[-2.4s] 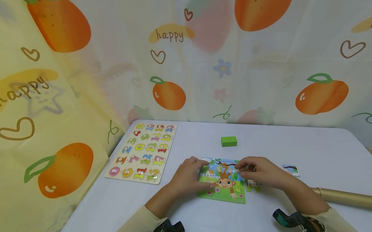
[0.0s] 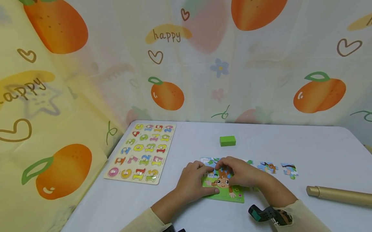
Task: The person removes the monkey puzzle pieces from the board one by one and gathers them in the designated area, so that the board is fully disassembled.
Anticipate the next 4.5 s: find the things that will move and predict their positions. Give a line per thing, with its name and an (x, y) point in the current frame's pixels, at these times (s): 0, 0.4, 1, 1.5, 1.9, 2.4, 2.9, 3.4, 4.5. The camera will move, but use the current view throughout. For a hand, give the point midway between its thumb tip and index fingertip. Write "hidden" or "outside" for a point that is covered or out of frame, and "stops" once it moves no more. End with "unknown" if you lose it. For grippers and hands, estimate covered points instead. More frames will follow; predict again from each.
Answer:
puzzle piece with monkey face and eye: (220, 179) (220, 178) (220, 179) (220, 178) (223, 177) (231, 176) (249, 178) (266, 183) (271, 186)
right hand: (218, 175) (218, 174) (216, 172) (216, 171) (218, 168) (227, 169) (243, 168) (259, 173) (263, 178)

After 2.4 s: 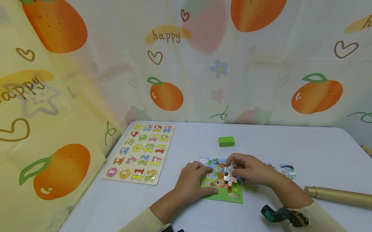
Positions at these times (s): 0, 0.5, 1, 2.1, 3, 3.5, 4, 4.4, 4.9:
puzzle piece with monkey face and eye: (230, 177) (248, 178) (265, 183) (269, 186) stops
right hand: (226, 169) (242, 169) (258, 173) (261, 179) (257, 172) (240, 168) (223, 174) (224, 176) (226, 176)

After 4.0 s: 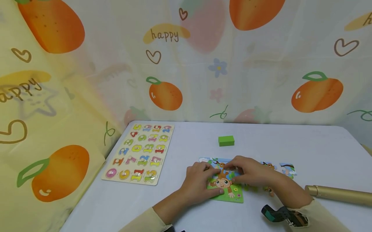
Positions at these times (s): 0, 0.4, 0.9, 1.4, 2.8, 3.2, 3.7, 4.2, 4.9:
puzzle piece with monkey ear and blue sky: (232, 180) (232, 180) (232, 179) (232, 178) (277, 180) (286, 185) (288, 186) stops
right hand: (223, 173) (224, 176) (226, 175) (226, 173) (269, 174) (279, 178) (281, 181) (282, 181) (274, 179)

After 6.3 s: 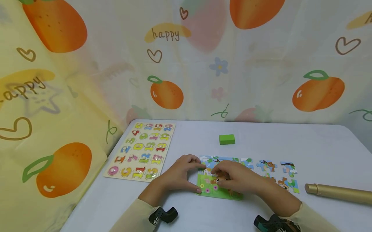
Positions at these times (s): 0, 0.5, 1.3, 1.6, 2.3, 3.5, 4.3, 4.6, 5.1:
green corner puzzle piece with yellow and pink flowers: (206, 187) (206, 187) (206, 187) (206, 185) (205, 184) (217, 179) (249, 193) (254, 203) (253, 205)
right hand: (211, 178) (202, 183) (207, 181) (206, 180) (203, 177) (216, 171) (245, 183) (249, 193) (248, 196)

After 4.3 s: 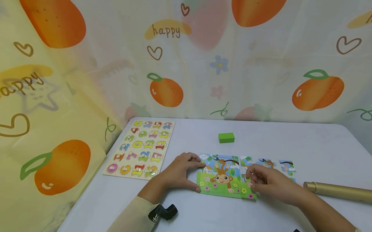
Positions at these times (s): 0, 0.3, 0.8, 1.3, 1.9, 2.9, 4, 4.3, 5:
green corner puzzle piece with yellow and pink flowers: (248, 191) (253, 201) (252, 203) stops
right hand: (244, 182) (248, 191) (247, 194) (246, 192) (227, 176) (217, 183) (218, 184) (218, 184) (214, 182)

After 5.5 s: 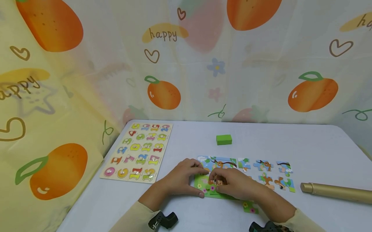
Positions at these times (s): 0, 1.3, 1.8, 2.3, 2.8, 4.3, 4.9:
green puzzle piece with monkey chin and pink flower: (214, 188) (230, 187) (245, 191) (261, 200) (272, 206) stops
left hand: (203, 183) (203, 183) (203, 183) (203, 182) (203, 183) (204, 182) (214, 183)
right hand: (210, 185) (223, 182) (238, 187) (253, 194) (265, 200) (262, 195) (247, 186)

